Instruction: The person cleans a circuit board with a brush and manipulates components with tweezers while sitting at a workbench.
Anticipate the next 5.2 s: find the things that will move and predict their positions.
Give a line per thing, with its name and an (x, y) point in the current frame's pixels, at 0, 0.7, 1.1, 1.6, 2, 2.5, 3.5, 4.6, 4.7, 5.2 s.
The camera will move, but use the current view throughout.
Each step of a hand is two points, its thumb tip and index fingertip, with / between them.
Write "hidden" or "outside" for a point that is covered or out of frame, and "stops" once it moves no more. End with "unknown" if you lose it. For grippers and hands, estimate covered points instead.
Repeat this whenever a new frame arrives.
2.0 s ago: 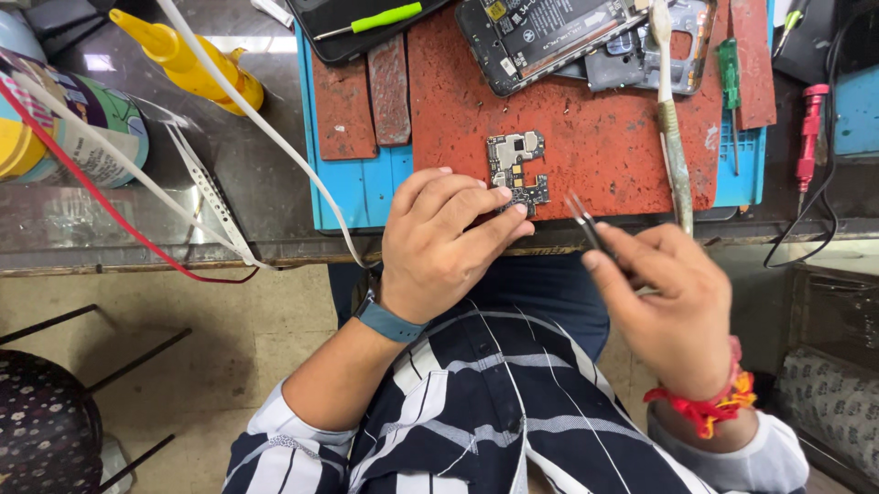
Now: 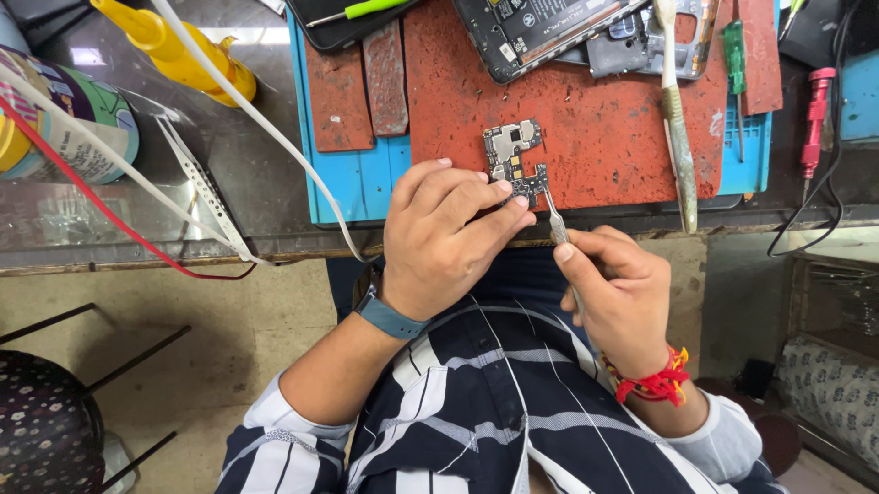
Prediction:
curved metal tweezers: (562, 242) (566, 236) (565, 233) (560, 230) (559, 230) (560, 228) (564, 229) (565, 231) (570, 231) (604, 248)
left hand: (528, 221)/(524, 203) (530, 221)/(525, 203) (530, 224)/(525, 203) (530, 226)/(523, 205) (527, 226)/(524, 205) (528, 222)/(522, 203) (529, 221)/(523, 205) (528, 218)/(521, 203) (527, 216)/(522, 197) (519, 218)/(518, 149)
right hand: (561, 250)/(555, 239) (558, 243)/(563, 225) (555, 241)/(553, 232) (553, 239)/(542, 246) (559, 239)/(540, 250) (552, 239)/(545, 234) (561, 239)/(550, 242) (558, 239)/(556, 230) (561, 241)/(559, 231) (592, 259)/(588, 248)

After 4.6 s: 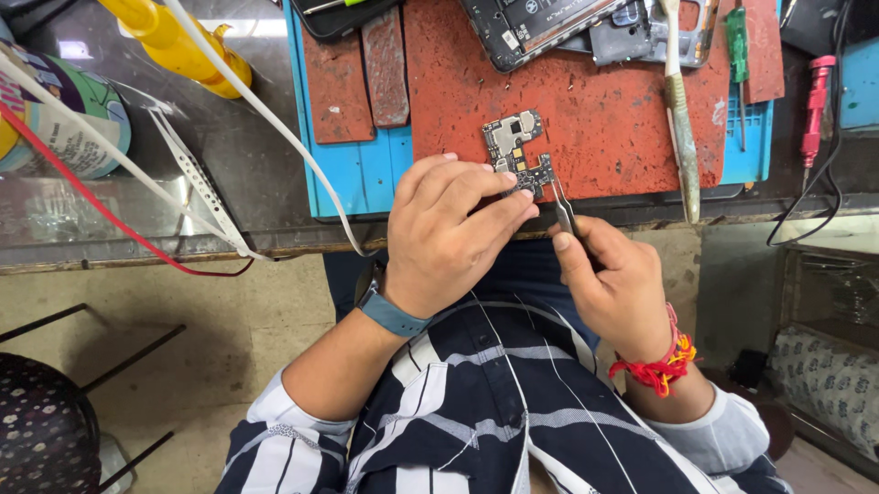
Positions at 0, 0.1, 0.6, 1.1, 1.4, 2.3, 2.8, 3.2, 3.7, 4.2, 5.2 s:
curved metal tweezers: (569, 226) (574, 227) (611, 244) (582, 227) (564, 223) (556, 223) (553, 225) (551, 230) (641, 214) (746, 128) (757, 117)
left hand: (531, 214)/(525, 199) (531, 212)/(526, 193) (523, 215)/(522, 144) (487, 212)/(524, 175) (487, 216)/(521, 177) (485, 210)/(522, 174) (487, 213)/(525, 174) (488, 214)/(524, 173) (500, 214)/(529, 177) (488, 208)/(533, 195) (515, 216)/(527, 142)
right hand: (561, 236)/(559, 226) (564, 237)/(562, 227) (596, 255)/(592, 244) (566, 238)/(580, 221) (555, 233)/(571, 216) (556, 226)/(579, 226) (557, 234)/(569, 251) (550, 242)/(565, 249) (635, 223)/(647, 218) (709, 126)/(728, 130) (736, 137)/(758, 109)

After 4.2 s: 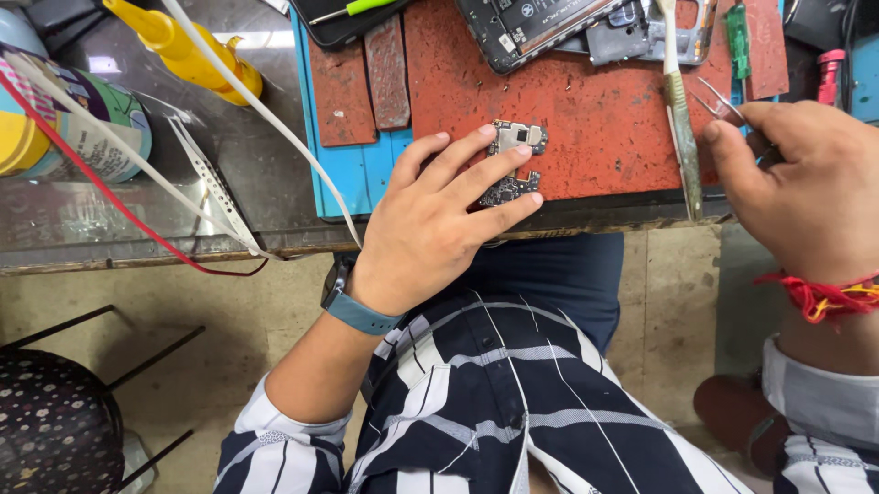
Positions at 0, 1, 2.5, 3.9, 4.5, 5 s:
curved metal tweezers: (747, 129) (762, 119) (756, 130) stops
white toothbrush: (676, 95) (676, 95) (682, 168) (603, 248) (581, 225) (629, 209)
left hand: (488, 212)/(532, 199) (515, 219)/(523, 147) (525, 213)/(492, 113) (529, 212)/(490, 114) (529, 213)/(491, 115) (540, 222)/(479, 103)
right hand: (713, 128)/(733, 132) (744, 139)/(766, 110) (698, 201)/(706, 160) (616, 284)/(597, 245) (601, 271)/(581, 226) (637, 247)/(652, 191)

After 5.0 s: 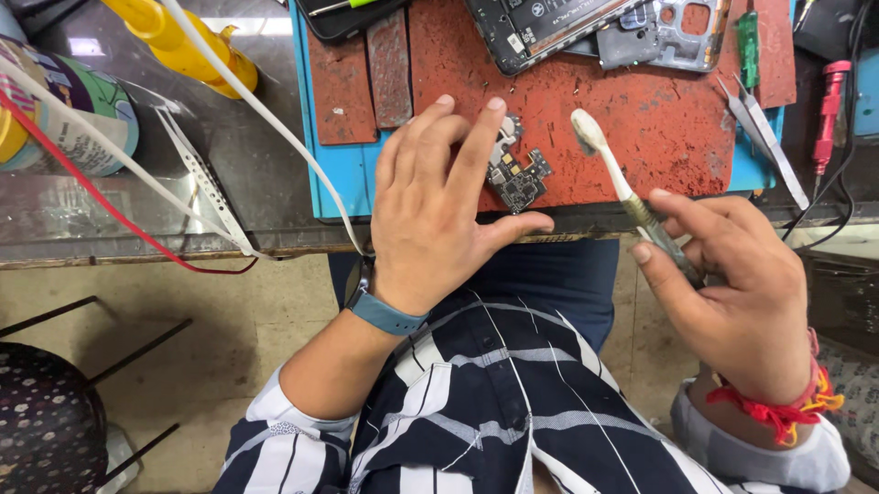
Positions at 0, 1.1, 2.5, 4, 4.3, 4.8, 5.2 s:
small phone circuit board: (514, 166) (519, 184) (515, 175) stops
white toothbrush: (640, 213) (624, 274) (588, 239) (600, 234) (601, 228) (601, 229) (612, 238)
left hand: (549, 223)/(495, 104) (540, 212)/(509, 141) (533, 227)/(517, 188) (530, 222)/(515, 188) stops
right hand: (643, 250)/(660, 196) (631, 294)/(624, 249) (592, 278)/(584, 233) (613, 283)/(598, 232) (621, 282)/(602, 230) stops

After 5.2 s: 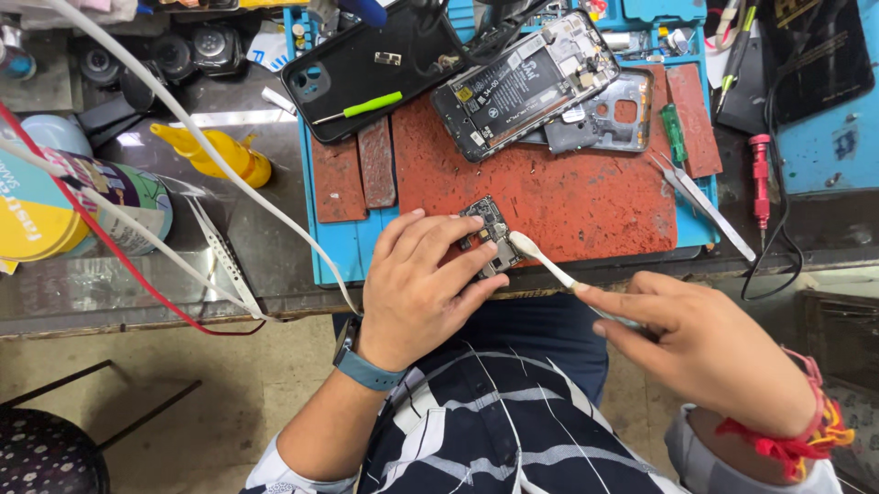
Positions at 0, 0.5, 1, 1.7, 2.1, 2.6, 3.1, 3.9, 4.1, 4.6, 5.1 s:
small phone circuit board: (485, 237) (485, 237) (492, 231) (491, 232) (497, 230) (506, 227) (510, 233) (511, 233) (513, 230) (507, 239) (505, 237)
white toothbrush: (580, 290) (570, 276) (607, 264) (603, 270) (601, 276) (597, 283) (585, 286) (668, 240) (633, 234) (559, 265) (557, 296)
left hand: (500, 281)/(487, 252) (499, 279)/(488, 250) (491, 274)/(493, 248) (510, 286)/(487, 248) (475, 272)/(486, 252) (504, 267)/(485, 215) (496, 269)/(488, 219) (482, 249)/(477, 205) (484, 246)/(476, 208) (489, 259)/(485, 208) (511, 280)/(484, 202)
right hand: (592, 330)/(567, 278) (594, 321)/(572, 273) (623, 309)/(616, 257) (617, 314)/(610, 261) (615, 317)/(609, 265) (609, 326)/(599, 277) (604, 329)/(586, 282) (653, 284)/(664, 231) (634, 275)/(641, 222) (573, 297)/(570, 247) (572, 336)/(557, 290)

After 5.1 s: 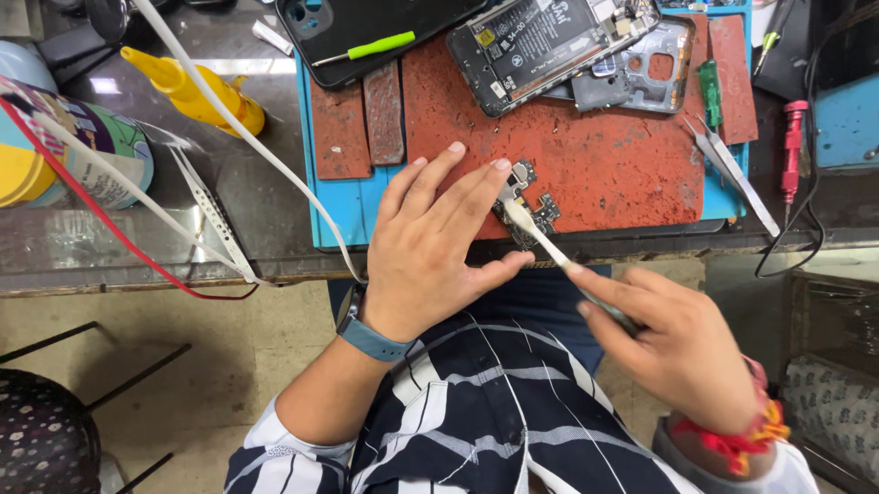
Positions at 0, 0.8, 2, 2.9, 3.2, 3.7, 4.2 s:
right hand: (586, 314)/(573, 266) (591, 316)/(572, 261) (591, 331)/(570, 274) (589, 319)/(569, 265) (597, 319)/(578, 266) (588, 312)/(569, 258) (594, 315)/(572, 257)

